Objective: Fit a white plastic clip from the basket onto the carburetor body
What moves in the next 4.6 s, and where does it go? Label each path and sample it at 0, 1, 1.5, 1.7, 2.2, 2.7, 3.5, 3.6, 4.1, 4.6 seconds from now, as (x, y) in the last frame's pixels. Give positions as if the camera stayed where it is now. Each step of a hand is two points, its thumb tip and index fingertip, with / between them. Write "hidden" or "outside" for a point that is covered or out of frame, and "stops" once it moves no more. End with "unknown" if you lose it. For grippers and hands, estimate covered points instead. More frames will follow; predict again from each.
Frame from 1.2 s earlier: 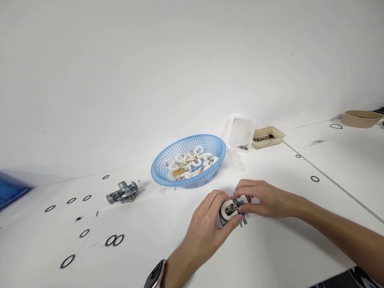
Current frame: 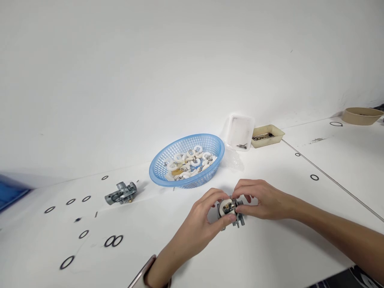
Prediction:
grey carburetor body with white clip fitted: (228, 212) (230, 214) (301, 134) (318, 141) (317, 146) (329, 148) hidden hidden hidden hidden
grey metal carburetor body: (122, 194) (122, 194) (122, 194) (122, 194) (126, 190) (116, 191) (236, 221) (233, 218) (235, 208) (234, 210)
left hand: (233, 212)/(232, 203) (201, 188)/(207, 189) (128, 170)/(138, 171) (130, 174)/(123, 165) (135, 189)/(130, 181) (121, 185)/(119, 171) (237, 202)/(238, 197) (234, 202)/(240, 202) (237, 223)/(232, 204) (237, 226)/(230, 208)
right hand: (238, 209)/(231, 206) (233, 233)/(222, 202) (290, 135)/(299, 128) (307, 137)/(315, 133) (307, 144)/(314, 139) (282, 141)/(287, 126) (241, 231)/(232, 209) (241, 228)/(232, 207) (242, 211)/(235, 195) (203, 156)/(200, 151)

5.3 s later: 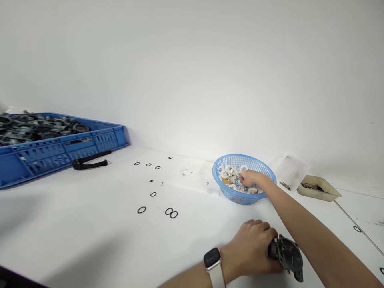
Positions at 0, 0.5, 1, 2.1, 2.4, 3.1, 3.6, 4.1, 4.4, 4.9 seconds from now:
grey metal carburetor body: (287, 256) (288, 255) (288, 255) (280, 251) (282, 250) (286, 249) (289, 234) (289, 234) (289, 234) (287, 227)
white plastic clip: hidden hidden hidden hidden hidden (268, 198) (283, 216) (272, 214) (264, 211) (265, 218)
left hand: (285, 274)/(274, 245) (286, 274)/(275, 246) (285, 274)/(274, 246) (275, 275)/(272, 242) (279, 271)/(271, 244) (285, 263)/(277, 232) (275, 205)/(279, 225) (271, 203)/(278, 212) (275, 213)/(269, 209) (282, 227)/(267, 215)
right hand: (239, 185)/(240, 182) (248, 182)/(247, 177) (250, 174)/(249, 173) (261, 174)/(255, 165) (253, 187)/(253, 184) (275, 207)/(274, 207) (292, 222)/(281, 219) (284, 220)/(268, 212) (284, 237)/(270, 208) (281, 249)/(279, 231)

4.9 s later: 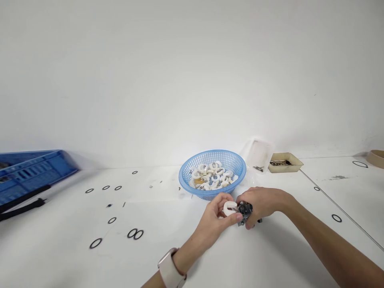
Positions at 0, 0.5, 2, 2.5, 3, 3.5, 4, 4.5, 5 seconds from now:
grey metal carburetor body: (247, 213) (251, 218) (249, 226) (248, 227) (249, 226) (248, 227) (247, 227) (247, 227) (245, 220)
white plastic clip: (230, 209) (231, 212) (237, 223) (244, 239) (244, 237) (244, 235) (244, 235) (242, 233) (239, 218)
left hand: (244, 214)/(233, 205) (243, 215)/(235, 209) (251, 226)/(244, 212) (259, 242)/(251, 226) (255, 239)/(254, 218) (244, 236)/(251, 221) (244, 235)/(250, 221) (243, 234)/(247, 224) (242, 223)/(247, 211)
right hand: (249, 232)/(248, 216) (250, 234)/(254, 217) (244, 219)/(244, 217) (246, 215)/(242, 211) (247, 213)/(241, 212) (246, 215)/(243, 215) (247, 215)/(246, 218) (246, 219)/(252, 221) (242, 210)/(254, 213)

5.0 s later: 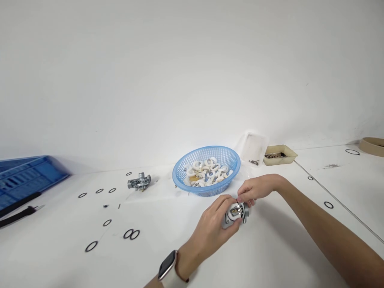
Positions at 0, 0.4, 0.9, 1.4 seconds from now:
right hand: (236, 204)/(248, 206) (234, 202)/(246, 205) (236, 203)/(247, 206) (242, 193)/(241, 194)

